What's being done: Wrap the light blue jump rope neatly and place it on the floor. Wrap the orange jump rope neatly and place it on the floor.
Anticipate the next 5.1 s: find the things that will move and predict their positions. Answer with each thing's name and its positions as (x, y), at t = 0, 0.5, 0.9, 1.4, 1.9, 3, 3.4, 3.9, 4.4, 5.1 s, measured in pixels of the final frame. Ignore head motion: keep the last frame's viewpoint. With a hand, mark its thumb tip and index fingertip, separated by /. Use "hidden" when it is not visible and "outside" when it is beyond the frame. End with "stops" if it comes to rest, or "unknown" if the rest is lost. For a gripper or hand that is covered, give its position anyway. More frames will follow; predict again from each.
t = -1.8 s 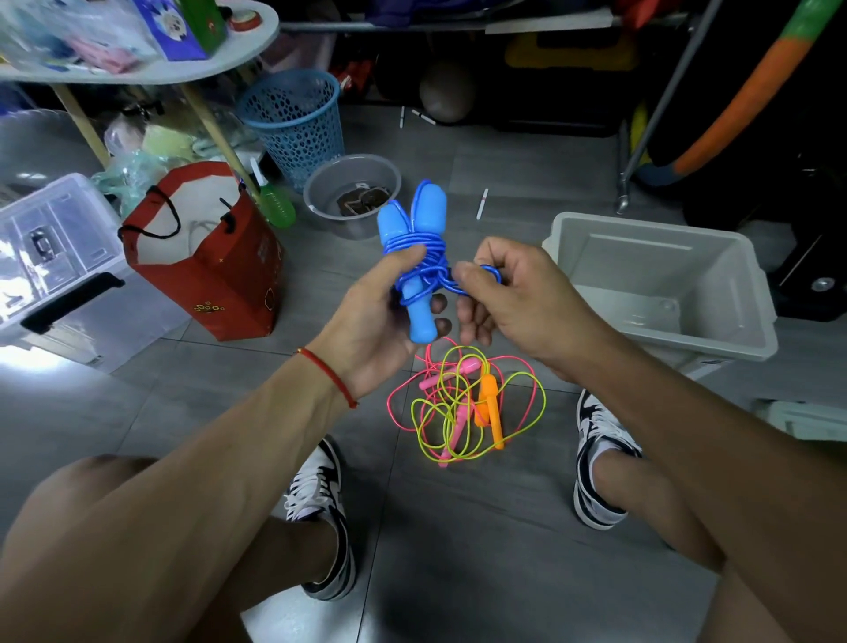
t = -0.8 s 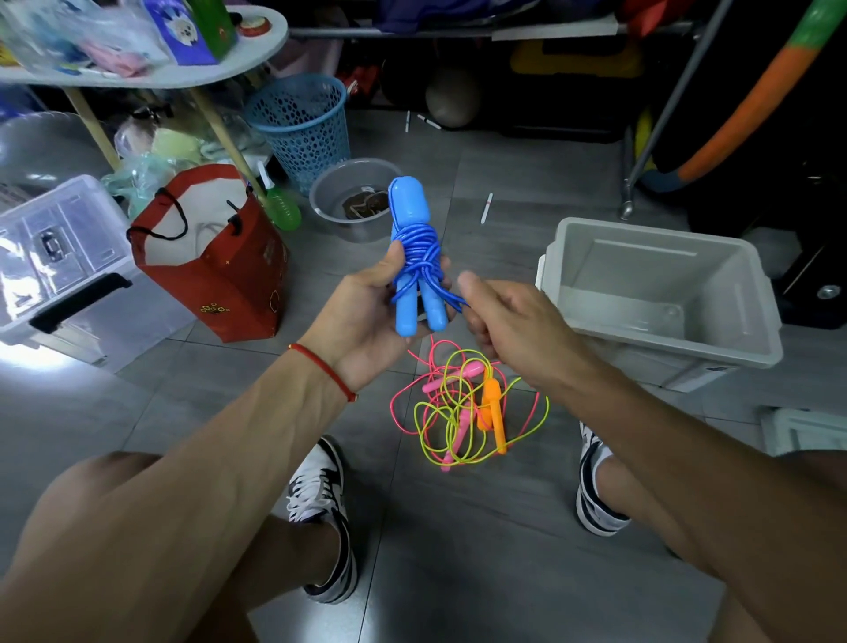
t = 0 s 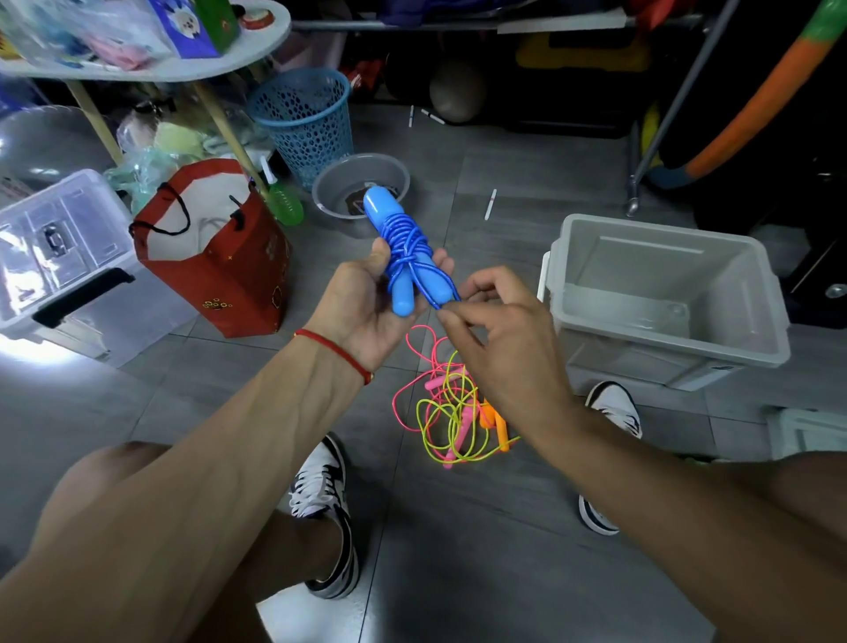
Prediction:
light blue jump rope: (408, 251) (439, 259) (460, 266) (626, 247) (804, 526) (719, 596) (719, 596) (719, 596) (719, 596) hidden
orange jump rope with yellow cord: (474, 419) (474, 419) (474, 419) (474, 419) (474, 419) (474, 419) (474, 419) (489, 419) (481, 398) (445, 397)
left hand: (385, 244)/(425, 251) (421, 245)/(456, 260) (448, 259)/(471, 266) (628, 273)/(620, 225) (834, 423)/(840, 400) (740, 332)/(756, 325) (452, 369)/(442, 349) (396, 361)/(392, 347) (466, 291)/(451, 311) (381, 396)/(416, 350)
right hand: (449, 310)/(450, 322) (462, 295)/(465, 285) (493, 281)/(488, 264) (651, 222)/(646, 221) (838, 519)/(826, 543) (824, 427)/(803, 429) (547, 352)/(552, 363) (496, 421)/(495, 417) (477, 358)/(478, 330) (448, 376)/(460, 389)

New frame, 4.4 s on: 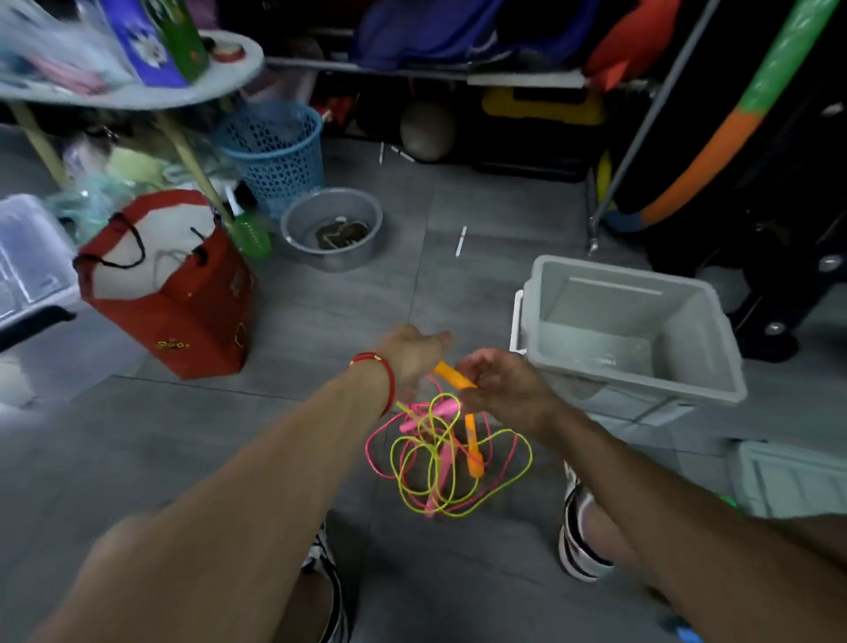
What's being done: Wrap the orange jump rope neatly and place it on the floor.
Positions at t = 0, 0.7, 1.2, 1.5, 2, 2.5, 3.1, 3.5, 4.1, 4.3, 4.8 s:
orange jump rope with yellow cord: (457, 437) (421, 437) (416, 456) (417, 434) (416, 457) (415, 408) (421, 427) (414, 413) (418, 420) (413, 433) (417, 459)
pink jump rope: (434, 436) (434, 436) (434, 436) (434, 436) (434, 436) (448, 430) (442, 439) (452, 446) (454, 503) stops
left hand: (450, 338)/(435, 358) (373, 469)/(410, 414) (385, 429)/(374, 475) (340, 454)/(325, 503) (357, 436)/(352, 477) (359, 493)/(361, 460) (369, 358)/(375, 397) (337, 448)/(320, 411) (340, 335)/(346, 357) (308, 441)/(308, 458) (415, 377)/(419, 383)
right hand: (462, 406)/(462, 377) (434, 428)/(446, 442) (377, 405)/(386, 420) (467, 371)/(494, 377) (436, 431)/(468, 426) (408, 353)/(409, 352) (464, 396)/(489, 393) (448, 371)/(469, 380) (493, 389)/(502, 395) (467, 345)/(472, 356) (416, 365)/(435, 371)

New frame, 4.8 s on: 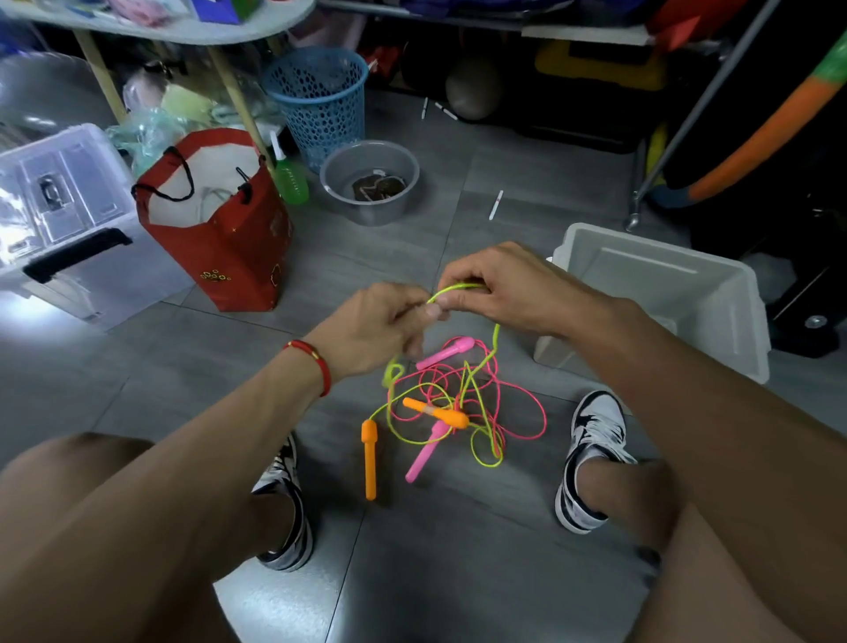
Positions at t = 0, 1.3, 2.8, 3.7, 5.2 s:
orange jump rope with yellow cord: (430, 408) (422, 416) (426, 408) (424, 343) (440, 398)
left hand: (436, 312)/(440, 319) (411, 316)/(380, 244) (370, 285)/(362, 250) (361, 261)/(368, 272) (379, 419)/(372, 421)
right hand: (438, 301)/(455, 308) (472, 274)/(475, 294) (494, 254)/(491, 272) (512, 236)/(525, 256) (499, 381)/(494, 393)

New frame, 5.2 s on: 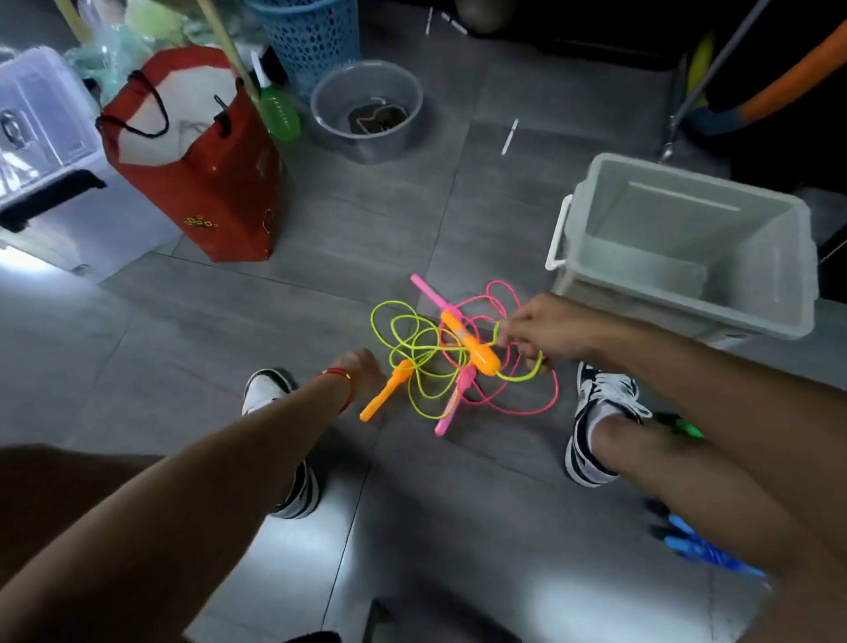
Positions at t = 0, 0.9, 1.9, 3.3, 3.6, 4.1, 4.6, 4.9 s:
orange jump rope with yellow cord: (443, 355) (430, 393) (439, 300) (474, 251) (472, 275) (430, 183) (406, 157) (404, 157)
left hand: (380, 375)/(373, 377) (392, 412)/(375, 416) (426, 305)/(441, 307) (468, 299)/(437, 275) (464, 328)/(456, 340) (427, 227)/(459, 246) (411, 202)/(439, 221) (387, 200)/(421, 228)
right hand: (509, 336)/(503, 350) (487, 432)/(481, 428) (476, 313)/(447, 211) (475, 175)/(500, 211) (465, 204)/(495, 221) (501, 169)/(484, 202) (424, 242)/(439, 286) (448, 254)/(475, 282)

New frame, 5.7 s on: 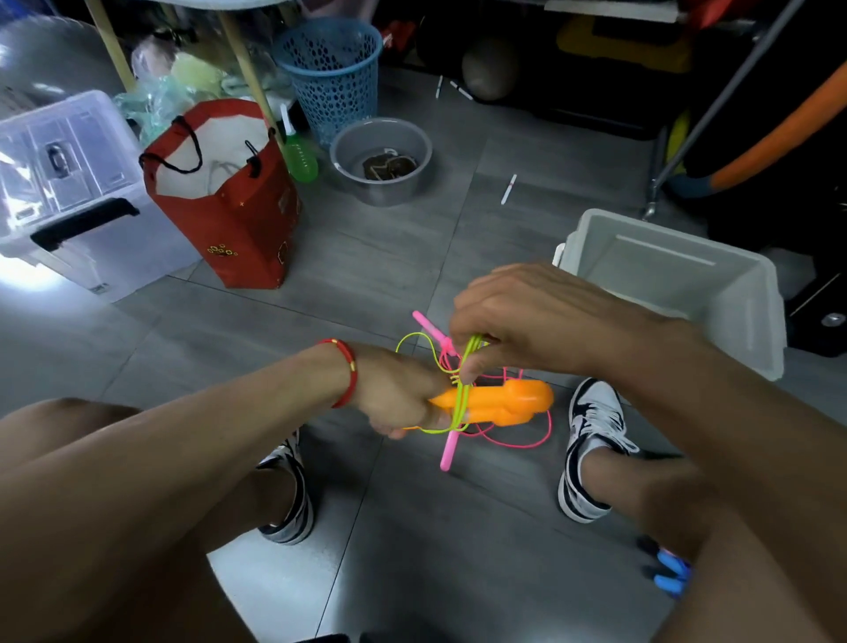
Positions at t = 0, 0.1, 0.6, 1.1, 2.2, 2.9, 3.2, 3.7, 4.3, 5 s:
orange jump rope with yellow cord: (484, 402) (499, 423) (438, 289) (426, 311) (502, 449) (473, 509) (495, 477) (415, 285) (435, 335) (470, 452)
right hand: (452, 382)/(469, 349) (450, 376)/(459, 354) (467, 348)/(479, 366) (471, 347)/(475, 369) (464, 366)/(498, 357) (449, 389)/(488, 396) (466, 354)/(492, 367) (451, 335)/(485, 387) (459, 372)/(475, 414) (468, 398)/(488, 394)

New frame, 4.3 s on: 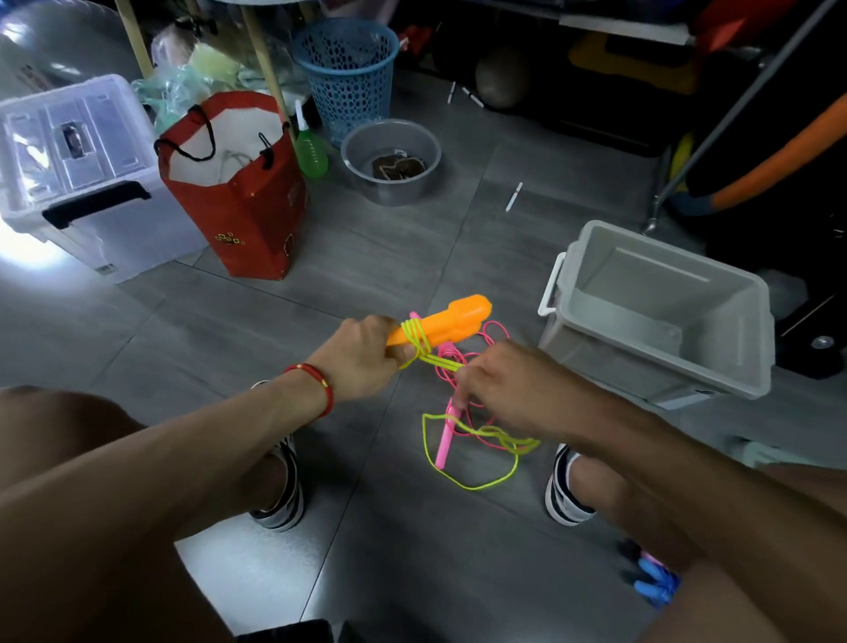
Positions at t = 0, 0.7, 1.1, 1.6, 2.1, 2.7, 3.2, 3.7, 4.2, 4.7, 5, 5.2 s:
orange jump rope with yellow cord: (435, 330) (463, 444) (479, 451) (435, 306) (483, 313) (460, 280) (444, 291) (420, 292) (466, 383) (466, 384) (438, 306) (405, 292)
left hand: (408, 345)/(393, 354) (429, 430)/(432, 423) (436, 436)/(433, 436) (417, 332)/(419, 349) (446, 341)/(435, 333) (436, 294)/(402, 296) (444, 298)/(449, 306) (418, 304)/(399, 310) (462, 396)/(453, 381) (457, 402)/(463, 380) (431, 320)/(430, 324) (403, 293)/(399, 314)
right hand: (457, 366)/(470, 407) (465, 391)/(484, 388) (482, 378)/(503, 404) (468, 359)/(475, 379) (464, 295)/(465, 343) (461, 281)/(480, 331) (441, 292)/(461, 340) (453, 332)/(466, 352) (450, 356)/(458, 334) (469, 345)/(478, 361) (464, 331)/(454, 347) (439, 333)/(424, 357)

